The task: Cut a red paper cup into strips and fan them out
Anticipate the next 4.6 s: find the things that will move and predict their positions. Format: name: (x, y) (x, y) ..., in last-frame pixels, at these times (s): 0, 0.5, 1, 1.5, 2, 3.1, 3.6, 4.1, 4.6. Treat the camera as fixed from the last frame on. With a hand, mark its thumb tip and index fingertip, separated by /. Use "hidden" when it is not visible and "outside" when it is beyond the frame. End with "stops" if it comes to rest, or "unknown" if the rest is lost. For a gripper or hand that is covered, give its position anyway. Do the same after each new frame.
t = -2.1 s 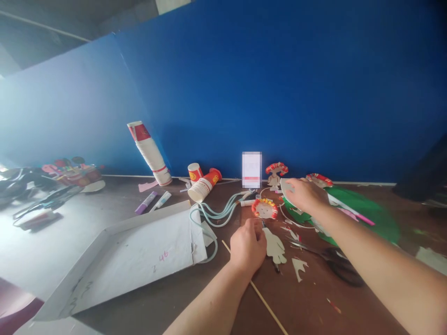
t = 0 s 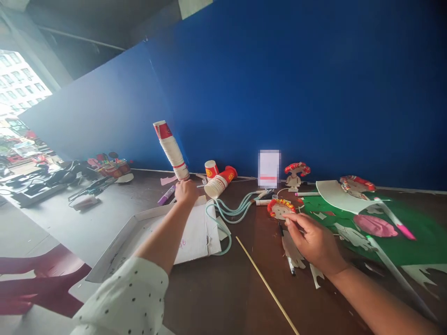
glue tube with blue label: (183, 190) (185, 185) (278, 196) (308, 216) (305, 218) (308, 217) (303, 218) (299, 222) (291, 222)
left hand: (196, 188)/(194, 186) (188, 187)/(185, 186) (282, 204)/(278, 200) (303, 234)/(295, 218) (297, 230)/(293, 226) (305, 228)/(294, 227) (304, 230)/(291, 224) (301, 229)/(294, 219) (296, 223)/(288, 220)
right hand: (289, 221)/(283, 216) (294, 217)/(288, 211) (331, 193)/(324, 193) (308, 214)/(300, 221) (300, 219)/(295, 224) (307, 220)/(305, 230) (306, 219)/(299, 217) (303, 225)/(301, 222) (301, 223)/(297, 223)

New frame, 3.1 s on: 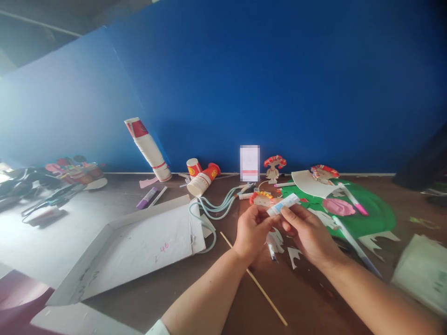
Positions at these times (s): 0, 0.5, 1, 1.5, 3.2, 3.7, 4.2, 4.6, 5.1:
glue tube with blue label: (283, 205) (279, 207) (275, 210) (268, 211) (270, 210) (255, 202) (230, 192) (229, 197) (227, 197)
left hand: (282, 216)/(272, 216) (280, 217)/(270, 214) (278, 217)/(272, 208) (273, 211)/(267, 210) (267, 212)/(265, 208) (250, 202)/(248, 200) (230, 195)/(226, 196) (226, 204)/(222, 198) (243, 196)/(243, 197)
right hand: (282, 208)/(282, 217) (282, 207)/(276, 206) (279, 213)/(278, 210) (278, 211)/(275, 212) (284, 207)/(281, 210) unknown

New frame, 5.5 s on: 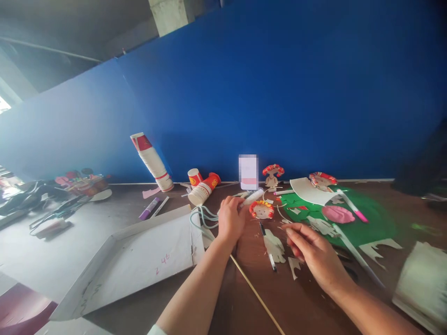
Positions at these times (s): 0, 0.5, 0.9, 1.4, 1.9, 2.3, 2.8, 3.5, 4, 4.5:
round paper doll head with red fringe: (262, 210) (262, 210) (262, 210) (262, 210) (261, 209) (266, 218) (272, 227) (267, 232) (268, 260) (261, 239)
white glue pen: (252, 197) (290, 225) (307, 222) (294, 228) (294, 228) (305, 225) (291, 236) (296, 234) (293, 247) (292, 223)
left hand: (246, 206)/(245, 203) (281, 232)/(278, 225) (245, 211)/(244, 219) (254, 222)/(250, 221) (256, 212)/(246, 207) (259, 207)/(247, 201) (265, 215)/(256, 208) (269, 236)/(264, 210) (274, 257)/(273, 247) (264, 230)/(261, 229)
right hand: (286, 228)/(282, 228) (283, 229)/(282, 232) (299, 220)/(295, 224) (288, 225)/(289, 230) (289, 230)/(289, 229) (290, 226)/(293, 225) (282, 235)/(279, 230) (276, 240)/(271, 240) (279, 266)/(282, 265) (297, 228)/(287, 214)

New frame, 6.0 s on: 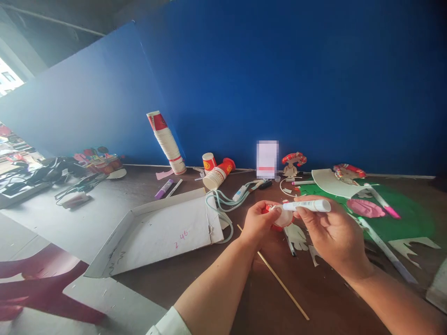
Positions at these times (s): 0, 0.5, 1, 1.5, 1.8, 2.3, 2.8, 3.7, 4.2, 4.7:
round paper doll head with red fringe: (281, 218) (285, 219) (286, 221) (286, 221) (287, 221) (287, 221) (287, 221) (290, 223) (277, 210) (268, 208)
white glue pen: (307, 206) (305, 206) (302, 208) (301, 208) (304, 207) (301, 208) (303, 206) (308, 210) (319, 214) (326, 216)
left hand: (284, 207)/(279, 208) (289, 208)/(282, 209) (291, 210)/(283, 210) (289, 210)/(282, 211) (289, 210)/(283, 210) (291, 211)/(283, 212) (290, 210)/(283, 211) (292, 211)/(288, 213) (277, 202)/(274, 203) (268, 199)/(267, 200)

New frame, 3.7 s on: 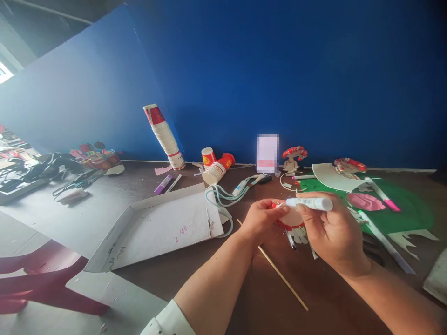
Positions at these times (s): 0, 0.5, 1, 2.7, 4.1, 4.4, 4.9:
paper doll body cutout, red on one side and white on the other: (299, 235) (299, 235) (299, 235) (306, 207) (301, 204) stops
round paper doll head with red fringe: (291, 217) (277, 204) (268, 202) (283, 216) (290, 229) stops
white glue pen: (310, 203) (320, 207) (327, 210) (329, 221) stops
left hand: (293, 205)/(288, 207) (278, 196)/(275, 197) (269, 193)/(267, 194) (285, 209)/(282, 206) (294, 220)/(289, 217) stops

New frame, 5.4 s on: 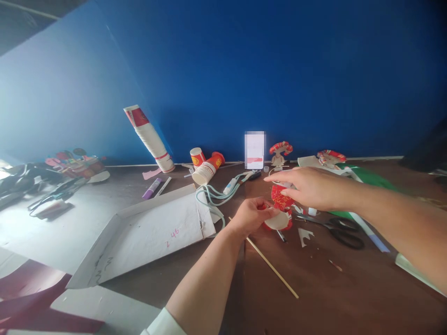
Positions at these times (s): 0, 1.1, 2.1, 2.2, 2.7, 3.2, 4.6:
round paper doll head with red fringe: (277, 220) (272, 209) stops
left hand: (283, 210)/(275, 211) (274, 196)/(269, 200) (273, 198)/(268, 202) stops

